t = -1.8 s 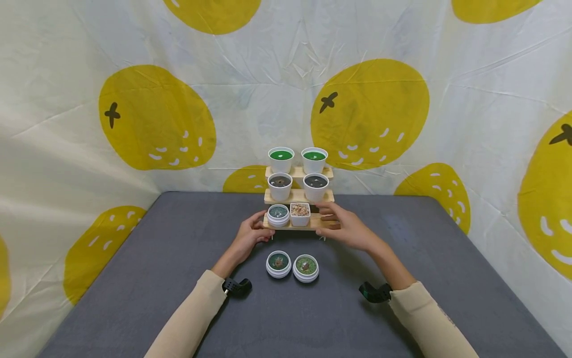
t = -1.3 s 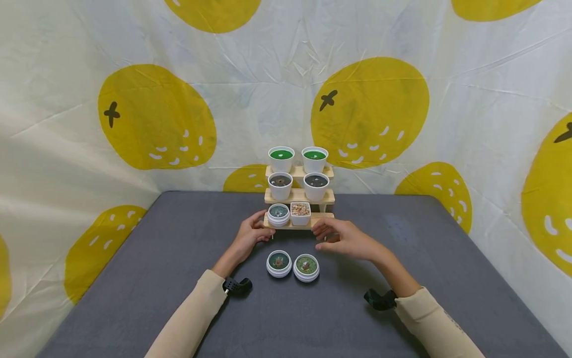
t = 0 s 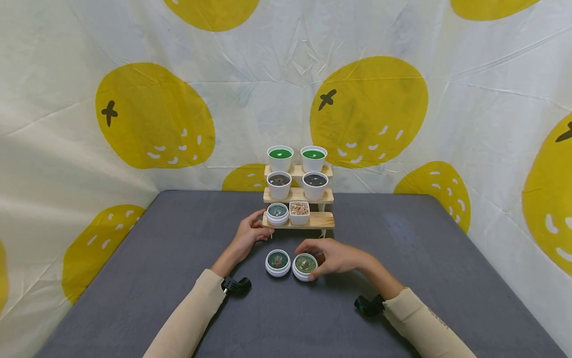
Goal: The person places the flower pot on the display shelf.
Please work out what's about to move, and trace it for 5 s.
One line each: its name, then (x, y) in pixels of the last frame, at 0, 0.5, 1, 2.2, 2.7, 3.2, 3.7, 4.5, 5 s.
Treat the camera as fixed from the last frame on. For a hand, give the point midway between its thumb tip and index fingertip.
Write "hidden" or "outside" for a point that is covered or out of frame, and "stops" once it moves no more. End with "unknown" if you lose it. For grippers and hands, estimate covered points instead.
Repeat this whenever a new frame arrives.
round white pot with light green filling: (305, 266) (305, 267) (305, 263) (320, 234) (323, 216) (325, 209) stops
right hand: (307, 267) (307, 269) (308, 266) (323, 237) (325, 218) (328, 210) stops

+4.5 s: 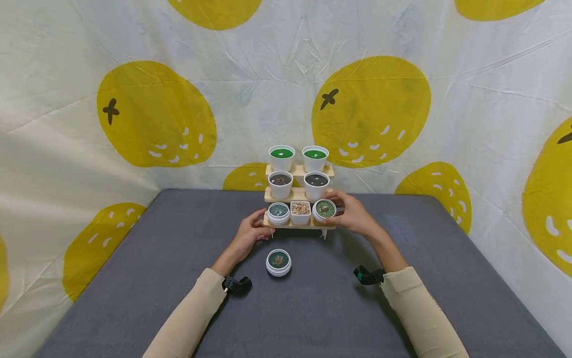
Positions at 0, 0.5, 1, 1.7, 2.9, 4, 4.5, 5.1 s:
right hand: (329, 210) (329, 211) (328, 213) (328, 214) (329, 213) (329, 212) (334, 210) (313, 218)

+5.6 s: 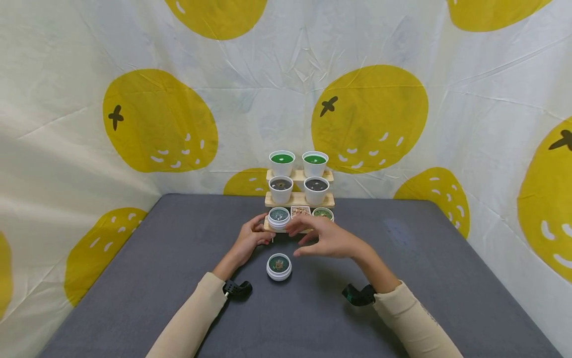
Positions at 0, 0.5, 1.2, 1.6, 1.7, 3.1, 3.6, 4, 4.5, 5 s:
round white pot with dark green filling: (279, 266) (279, 266) (279, 266) (278, 267) (278, 267) (281, 261) (289, 248) (292, 241) (302, 229) (314, 211)
right hand: (294, 243) (286, 256) (282, 263) (280, 265) (280, 266) (281, 264) (290, 251) (293, 243) (302, 231) (316, 212)

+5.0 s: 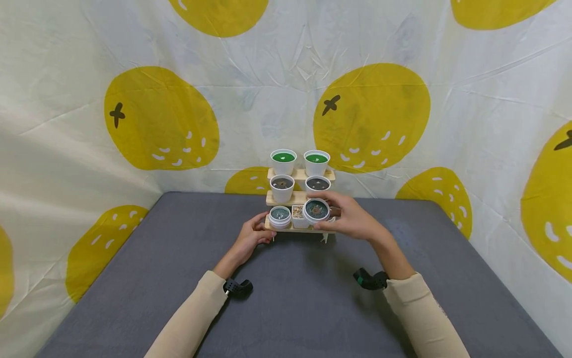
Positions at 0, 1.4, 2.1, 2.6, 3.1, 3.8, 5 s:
round white pot with dark green filling: (316, 211) (347, 181) (342, 186) (337, 188) (333, 189) (333, 191) (327, 191)
tapered white pot with dark gray filling: (317, 188) (317, 188) (317, 188) (315, 188) (310, 188) (308, 188) (304, 188)
right hand: (317, 212) (351, 177) (347, 183) (342, 185) (337, 188) (337, 189) (331, 191)

